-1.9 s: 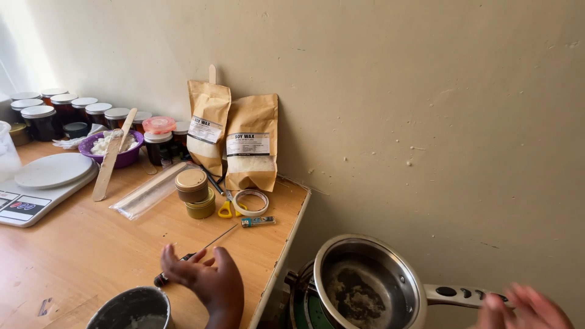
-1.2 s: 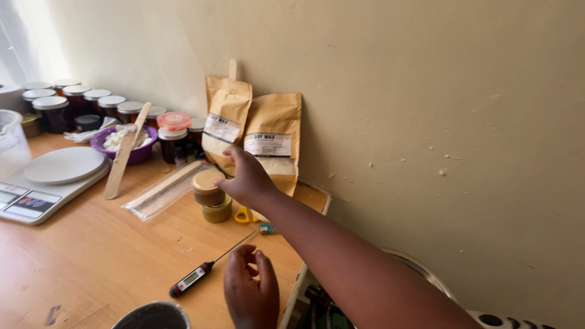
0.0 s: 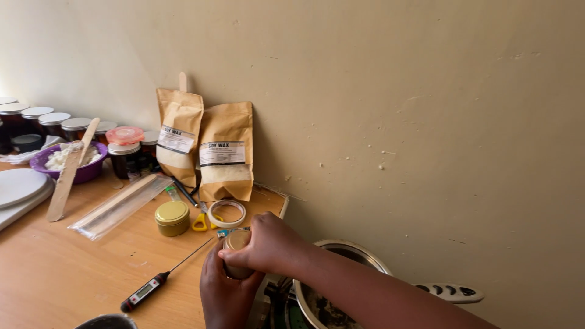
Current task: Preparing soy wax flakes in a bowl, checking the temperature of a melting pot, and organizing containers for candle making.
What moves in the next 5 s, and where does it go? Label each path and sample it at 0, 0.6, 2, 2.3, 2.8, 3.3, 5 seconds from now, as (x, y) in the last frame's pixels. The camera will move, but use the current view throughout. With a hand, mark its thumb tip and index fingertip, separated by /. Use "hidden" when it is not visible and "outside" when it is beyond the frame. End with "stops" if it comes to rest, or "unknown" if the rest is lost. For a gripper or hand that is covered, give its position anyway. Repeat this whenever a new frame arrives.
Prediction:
bronze candle tin: (238, 260) (270, 276) (187, 257) (183, 256) (181, 256) (179, 256) (217, 238)
bronze tin lid: (238, 240) (293, 192) (219, 258) stops
left hand: (260, 266)/(224, 239) (273, 289)/(280, 264) (208, 260)/(157, 255) (208, 254)/(153, 261) (207, 250)/(157, 262) (208, 247)/(157, 266) (202, 267)/(169, 244)
right hand: (221, 257)/(258, 249) (288, 198)/(292, 207) (224, 232)/(230, 245) (238, 234)/(236, 234) (231, 235)/(228, 234) (218, 216)/(213, 222) (200, 259)/(224, 230)

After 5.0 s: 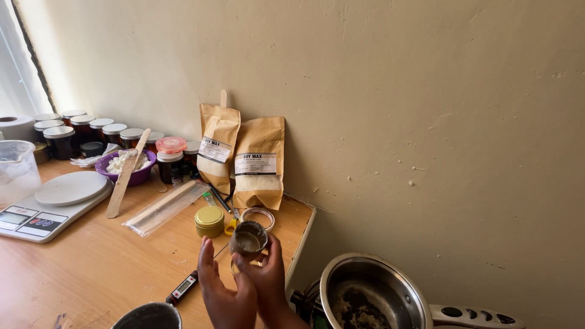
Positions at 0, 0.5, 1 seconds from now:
bronze candle tin: (249, 240) (221, 251) (207, 248)
right hand: (234, 259)/(255, 233) (207, 268)/(241, 239) (193, 271)/(229, 239)

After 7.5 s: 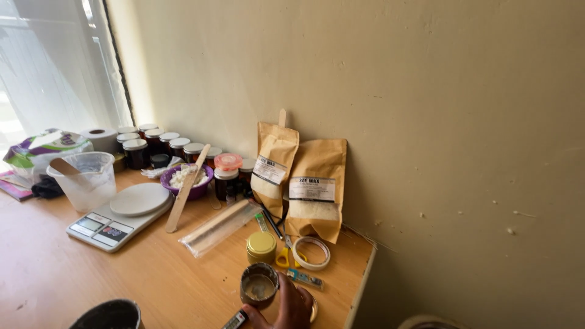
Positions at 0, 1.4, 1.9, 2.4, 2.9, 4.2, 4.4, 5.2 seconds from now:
bronze candle tin: (260, 286) (262, 282) (263, 282) (260, 280) (275, 270) (276, 272) (276, 272) (281, 274)
purple bowl of wax flakes: (187, 180) (187, 180) (187, 180) (186, 187) (194, 197) (209, 227) (212, 257) (189, 300)
wide wooden stirring stick: (201, 160) (201, 160) (201, 160) (198, 175) (207, 182) (234, 210) (241, 240) (218, 275)
flat wooden stick: (181, 202) (181, 202) (168, 199) (146, 270) stops
right hand: (244, 305)/(279, 271) (247, 300)/(286, 272) (248, 301)/(286, 271) (245, 299)/(281, 267) (257, 289)/(291, 265) (261, 291)/(296, 265) (260, 292)/(296, 266) (265, 294)/(299, 271)

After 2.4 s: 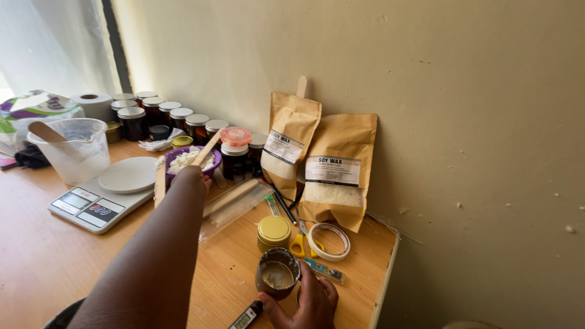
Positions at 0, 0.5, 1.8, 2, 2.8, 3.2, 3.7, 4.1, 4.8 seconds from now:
bronze candle tin: (278, 273) (299, 264) (300, 267) (300, 268) (307, 270) (320, 259) (294, 275) (297, 272) (256, 287)
purple bowl of wax flakes: (192, 162) (202, 175) (227, 218) (236, 266) outside outside outside outside outside
wide wooden stirring stick: (207, 148) (219, 157) (262, 194) (279, 239) (249, 291) (237, 285) (261, 284) (270, 290) (270, 290)
left hand: (196, 173)/(196, 175) (199, 172)/(205, 182) (213, 223)/(199, 222) (218, 255)/(197, 250) (210, 304)/(180, 289) (208, 307)/(179, 292) (209, 295)/(192, 287) (194, 285)/(170, 307) (276, 307)/(229, 275)
right hand: (262, 294)/(303, 260) (278, 286)/(318, 259) (283, 289)/(324, 261) (281, 290)/(324, 262) (289, 293)/(330, 268) (301, 275)/(343, 255) (276, 301)/(316, 263) (279, 300)/(320, 261) (274, 303)/(307, 262)

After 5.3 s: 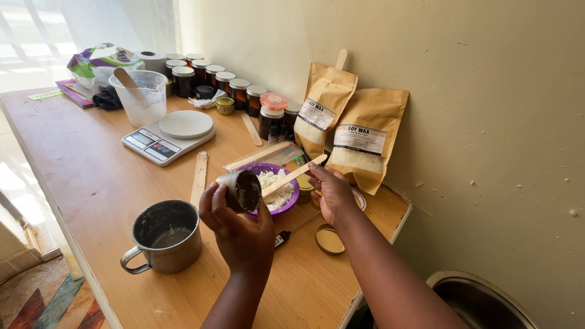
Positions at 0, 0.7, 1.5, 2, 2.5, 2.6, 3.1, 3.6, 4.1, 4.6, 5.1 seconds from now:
bronze candle tin: (239, 191) (249, 187) (254, 192) (258, 197) (252, 194) (252, 196) (254, 197) (250, 196) (251, 197) (254, 198) (257, 199)
wide wooden stirring stick: (293, 175) (316, 197) (334, 199) (324, 207) (328, 210) (325, 212) (328, 215) (318, 219) (326, 222) (333, 219) (338, 220)
left hand: (255, 201)/(221, 187) (269, 202)/(224, 171) (267, 211)/(245, 174) (281, 210)/(250, 177) (267, 212)/(242, 177) (270, 210)/(242, 178) (274, 212)/(245, 179) (268, 213)/(241, 180) (272, 212)/(242, 180) (276, 212)/(244, 179) (279, 214)/(248, 180)
right hand: (309, 164)/(316, 166) (322, 191)/(313, 185) (321, 198)/(311, 192) (325, 198)/(313, 197) (318, 201)/(304, 202) (318, 202)/(305, 202) (320, 209)/(305, 206) (312, 214)/(297, 210) (310, 220)/(297, 213) (317, 213)/(300, 210) (322, 216)/(307, 211)

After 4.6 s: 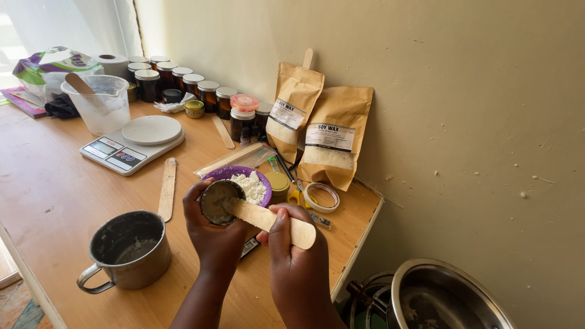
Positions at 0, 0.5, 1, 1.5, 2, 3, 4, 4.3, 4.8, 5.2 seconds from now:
bronze candle tin: (222, 202) (225, 203) (235, 204) (254, 211) (255, 220) (232, 177) (225, 173) (235, 178) (232, 182) (230, 187)
wide wooden stirring stick: (271, 221) (277, 221) (281, 211) (294, 206) (272, 196) (289, 187) (264, 208) (266, 215) (264, 217) (275, 201)
left hand: (245, 215)/(210, 184) (249, 217)/(214, 185) (261, 217)/(229, 186) (259, 234)/(256, 191) (263, 234)/(258, 191) (238, 198)/(221, 158) (214, 165)/(211, 161) (228, 171)/(221, 163) (233, 173)/(225, 168) (239, 174)/(223, 169)
right hand: (283, 214)/(267, 212) (290, 216)/(275, 212) (289, 207)/(273, 202) (295, 200)/(283, 200) (255, 202)/(279, 211) (299, 184)/(285, 174) (257, 209)/(248, 203) (256, 217)/(247, 211) (247, 219)/(247, 207) (259, 189)/(253, 198)

